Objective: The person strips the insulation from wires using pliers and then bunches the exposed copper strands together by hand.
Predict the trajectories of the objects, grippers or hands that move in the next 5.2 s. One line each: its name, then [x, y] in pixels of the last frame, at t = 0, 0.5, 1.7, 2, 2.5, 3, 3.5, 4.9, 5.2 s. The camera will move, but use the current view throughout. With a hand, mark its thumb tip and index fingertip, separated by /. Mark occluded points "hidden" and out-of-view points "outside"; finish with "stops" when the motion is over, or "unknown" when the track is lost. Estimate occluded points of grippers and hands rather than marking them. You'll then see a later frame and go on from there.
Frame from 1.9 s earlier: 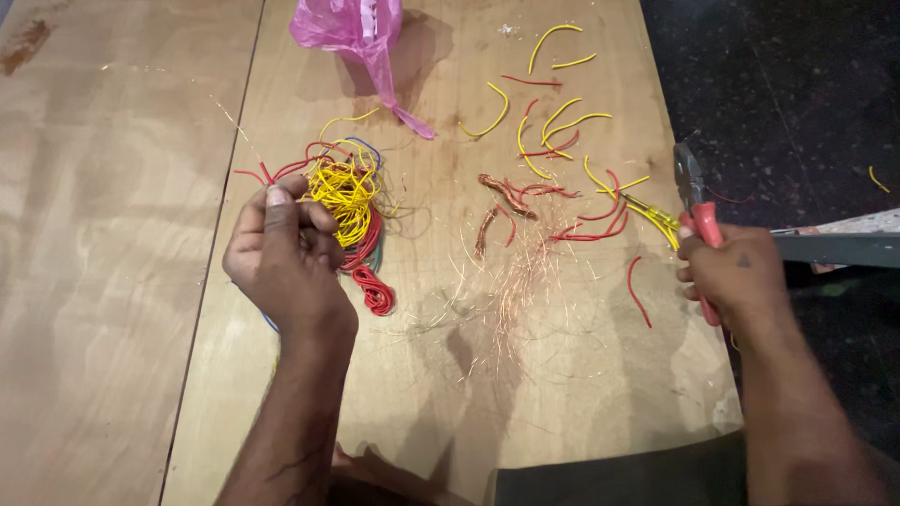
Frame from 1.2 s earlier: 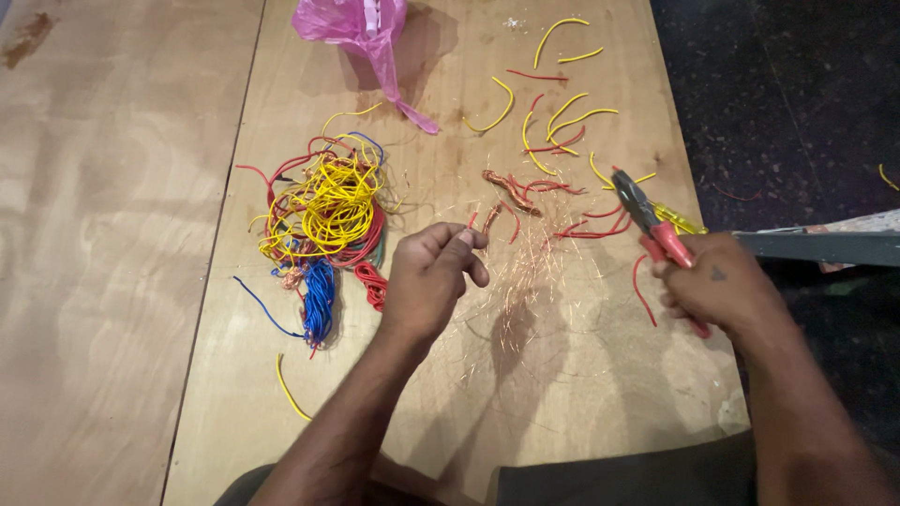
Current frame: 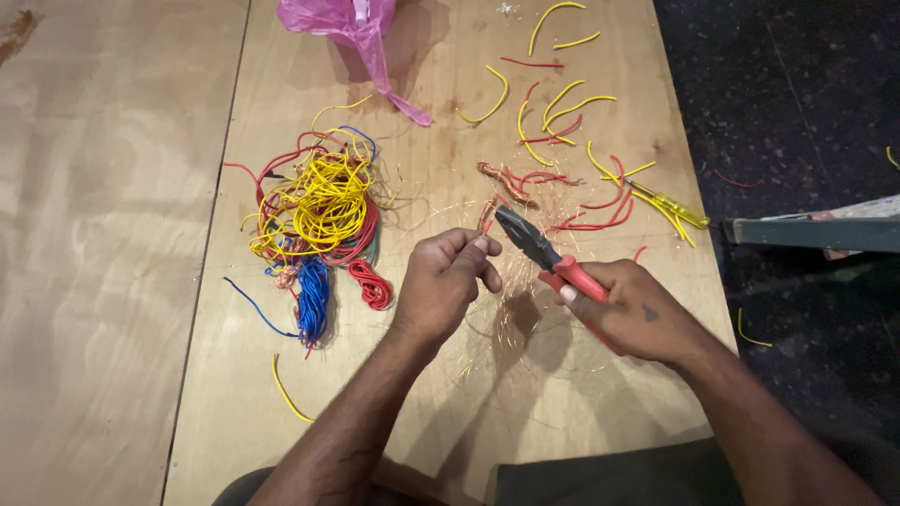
red-handled pliers: [560, 271] [557, 271] [549, 268] [547, 269] [551, 267] [548, 271] [544, 273] [580, 257] [564, 285]
short red wire: [485, 232] [491, 231] [482, 228] [486, 231] [482, 229] [482, 230] [482, 230] [413, 322] [399, 308]
left hand: [484, 242]/[499, 255] [487, 240]/[504, 255] [481, 239]/[497, 253] [485, 242]/[501, 256] [480, 239]/[498, 251] [482, 241]/[499, 253] [479, 240]/[497, 251] [416, 221]/[441, 233] [380, 205]/[407, 207]
right hand: [559, 295]/[548, 285] [558, 296]/[547, 292] [548, 286]/[536, 292] [550, 287]/[536, 294] [550, 286]/[535, 283] [548, 291]/[542, 300] [547, 294]/[538, 301] [573, 286]/[566, 283] [573, 316]/[561, 299]

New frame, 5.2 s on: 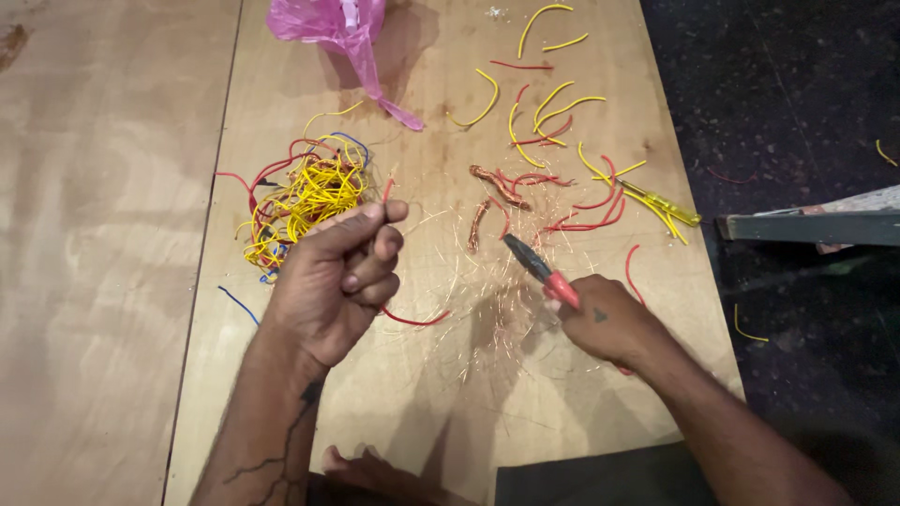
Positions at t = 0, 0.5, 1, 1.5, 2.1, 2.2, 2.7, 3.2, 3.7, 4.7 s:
red-handled pliers: [558, 285] [574, 280] [538, 284] [546, 282] [528, 288] [526, 287] [614, 239] [553, 280] [559, 290] [577, 215]
short red wire: [391, 313] [399, 310] [461, 238] [471, 240] [474, 239] [473, 240] [471, 242] [469, 243] [445, 228] [547, 300]
left hand: [370, 211]/[397, 213] [395, 218]/[415, 222] [454, 249]/[472, 260] [465, 250]/[485, 262] [472, 254]/[481, 268] [470, 254]/[478, 269] [526, 343]/[545, 349] [465, 256]/[481, 267] [442, 241]/[461, 252] [538, 316]/[550, 323]
right hand: [568, 317]/[555, 300] [569, 303]/[570, 298] [539, 308]/[527, 313] [524, 297]/[517, 288] [526, 308]/[521, 319] [523, 308]/[517, 322] [588, 251]/[581, 266] [545, 299]/[540, 308] [581, 320]/[582, 303] [588, 256]/[610, 182]

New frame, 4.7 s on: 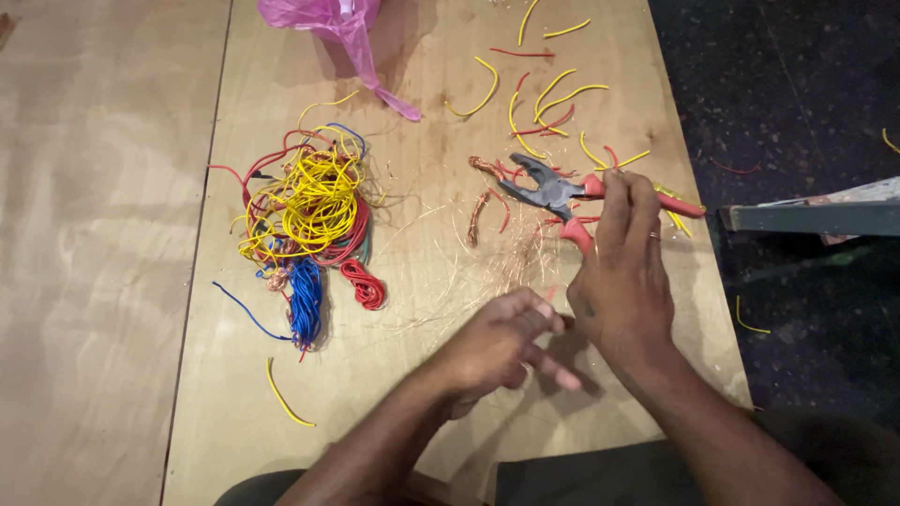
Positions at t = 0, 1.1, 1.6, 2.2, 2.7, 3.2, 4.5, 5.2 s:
red-handled pliers: [579, 208] [839, 168] [570, 242] [599, 260] [542, 286] [514, 304] [542, 256] [534, 262]
short red wire: [548, 295] [427, 281] [418, 202] [386, 289] [376, 284] [388, 295] [415, 297] [466, 222]
left hand: [539, 312]/[551, 319] [411, 214]/[431, 218] [418, 219]/[427, 226] [377, 198]/[399, 202] [319, 183]/[344, 180] [364, 194]/[391, 196] [415, 211]/[434, 212] [460, 232]/[476, 244]
right hand: [591, 250]/[614, 173] [779, 182]/[861, 144] [562, 286]/[551, 263] [593, 292]/[592, 285] [546, 322]/[534, 322] [533, 339]/[520, 274] [543, 283]/[535, 288] [534, 286]/[517, 271]

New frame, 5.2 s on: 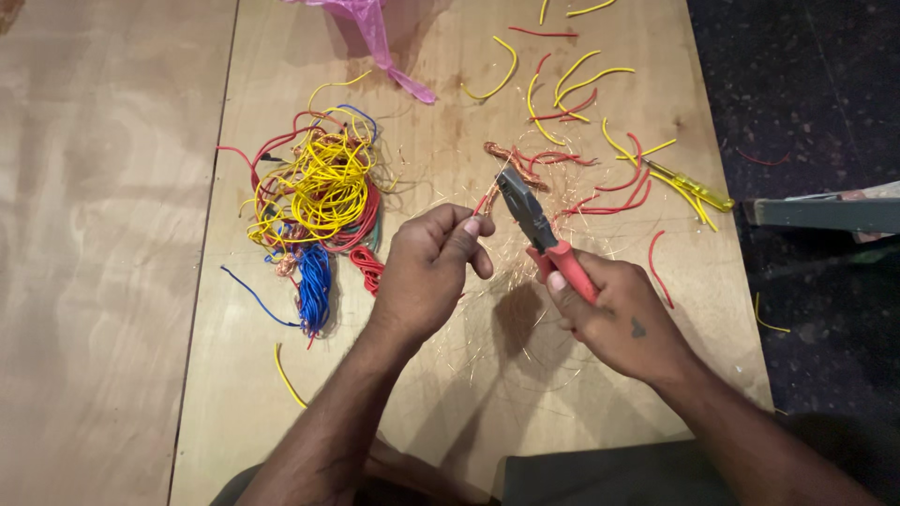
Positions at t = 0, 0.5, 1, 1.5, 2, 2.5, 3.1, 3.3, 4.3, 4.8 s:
red-handled pliers: [550, 254] [563, 251] [579, 226] [595, 213] [746, 165] [573, 253] [606, 242] [598, 245] [565, 263] [548, 255]
short red wire: [480, 211] [487, 214] [512, 219] [517, 221] [344, 284] [402, 289] [391, 270] [393, 268] [485, 217] [485, 211]
left hand: [474, 222]/[489, 234] [480, 224]/[497, 238] [502, 233]/[514, 252] [505, 240]/[519, 260] [352, 195]/[374, 198] [399, 188]/[421, 196] [376, 173]/[403, 176] [380, 172]/[406, 175] [475, 228]/[486, 244] [477, 223]/[485, 242]
right hand: [550, 280]/[532, 263] [555, 275]/[544, 256] [566, 247]/[560, 264] [593, 229]/[579, 247] [725, 164]/[704, 189] [568, 272]/[572, 276] [603, 274]/[605, 245] [594, 277]/[593, 285] [555, 286]/[552, 272] [546, 288]/[534, 280]

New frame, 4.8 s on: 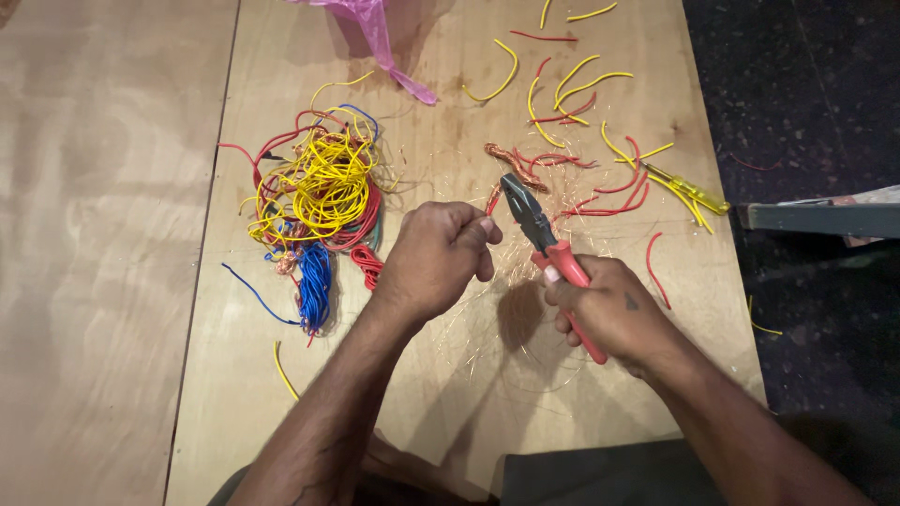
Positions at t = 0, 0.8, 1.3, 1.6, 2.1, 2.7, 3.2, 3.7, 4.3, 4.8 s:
red-handled pliers: [551, 254] [564, 238] [747, 167] [578, 244] [593, 232] [621, 208] [595, 215] [699, 184] [656, 202] [631, 213]
short red wire: [491, 209] [504, 216] [404, 293] [404, 270] [407, 270] [412, 270] [501, 231] [452, 206] [404, 241] [244, 150]
left hand: [483, 221]/[490, 241] [499, 230]/[505, 250] [419, 211]/[438, 224] [357, 173]/[386, 178] [375, 173]/[403, 176] [388, 175]/[415, 182] [520, 241]/[503, 246] [478, 211]/[447, 190] [372, 161]/[386, 144] [280, 159]/[279, 143]
right hand: [549, 287]/[537, 280] [559, 261]/[553, 271] [730, 178]/[708, 198] [575, 271]/[582, 271] [610, 273]/[600, 254] [629, 257]/[657, 184] [605, 267]/[629, 187] [678, 218]/[702, 186] [641, 221]/[623, 236] [603, 253]/[598, 251]

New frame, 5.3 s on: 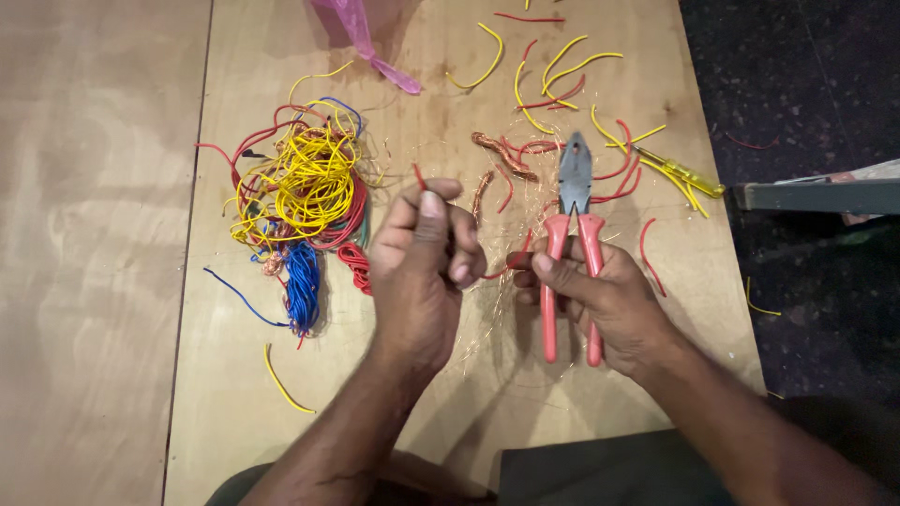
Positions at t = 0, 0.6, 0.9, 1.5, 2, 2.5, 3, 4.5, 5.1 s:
red-handled pliers: [574, 226] [582, 208] [562, 222] [564, 237] [556, 244] [550, 243] [546, 243] [576, 233] [549, 278]
short red wire: [475, 274] [510, 313] [506, 324] [478, 285] [467, 282] [460, 271] [476, 268] [451, 298] [438, 329]
left hand: [430, 198]/[452, 194] [501, 217]/[526, 208] [523, 245]/[527, 238] [487, 214]/[490, 220] [487, 212]/[490, 214] [491, 219]/[489, 234] [493, 221]/[493, 236] [471, 241]/[474, 247] [467, 228]/[473, 228]
right hand: [545, 262]/[535, 251] [545, 256]/[543, 233] [525, 272]/[526, 248] [566, 273]/[549, 264] [552, 276]/[565, 269] [544, 269]/[553, 286] [536, 267]/[537, 283] [567, 257]/[572, 280] [540, 302]/[552, 311]

